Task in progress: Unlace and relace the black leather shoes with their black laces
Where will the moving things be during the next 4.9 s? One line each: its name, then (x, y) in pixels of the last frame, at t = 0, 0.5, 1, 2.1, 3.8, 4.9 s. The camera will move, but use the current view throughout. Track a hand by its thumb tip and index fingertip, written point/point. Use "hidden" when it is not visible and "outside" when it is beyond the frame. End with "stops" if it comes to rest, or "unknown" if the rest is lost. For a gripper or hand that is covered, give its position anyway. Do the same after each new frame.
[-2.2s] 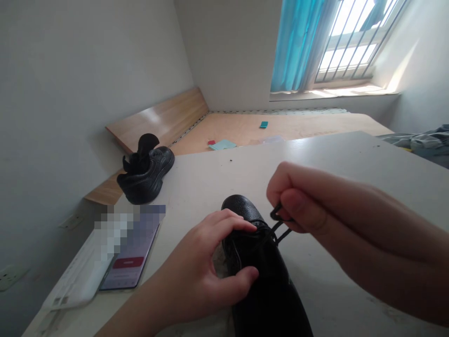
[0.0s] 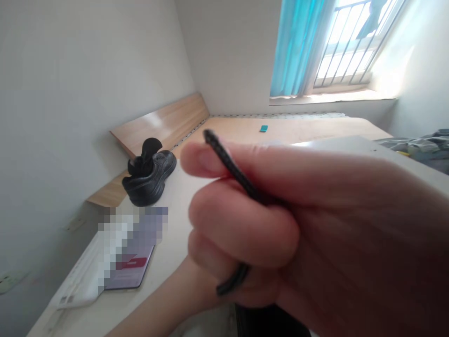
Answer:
black shoelace: hidden (247, 178) (238, 194) (246, 196) (247, 244) (254, 241)

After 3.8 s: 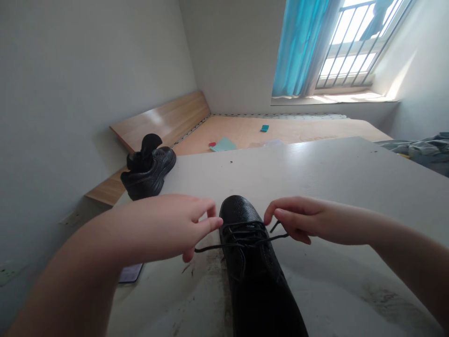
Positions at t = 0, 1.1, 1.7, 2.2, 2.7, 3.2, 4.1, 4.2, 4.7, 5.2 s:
black shoelace: (245, 241) (252, 237) (251, 226) (249, 224) (250, 227) (251, 225) (252, 238) (255, 243) (251, 233) (254, 236)
left hand: (221, 226)/(209, 239) (237, 233)/(227, 253) (249, 224)/(247, 234) (249, 231)/(246, 229) (250, 226)/(251, 225) (253, 223)/(248, 240) (252, 238)/(256, 240) (250, 241)/(259, 245) (241, 236)/(255, 244) (240, 246)/(250, 257)
right hand: (270, 211)/(268, 226) (270, 247)/(273, 256) (253, 233)/(251, 232) (250, 226)/(255, 231) (256, 229)/(258, 238) (254, 228)/(259, 238) (256, 239)/(258, 241) (258, 238)/(261, 242) (255, 239)/(252, 237) (253, 216)/(260, 233)

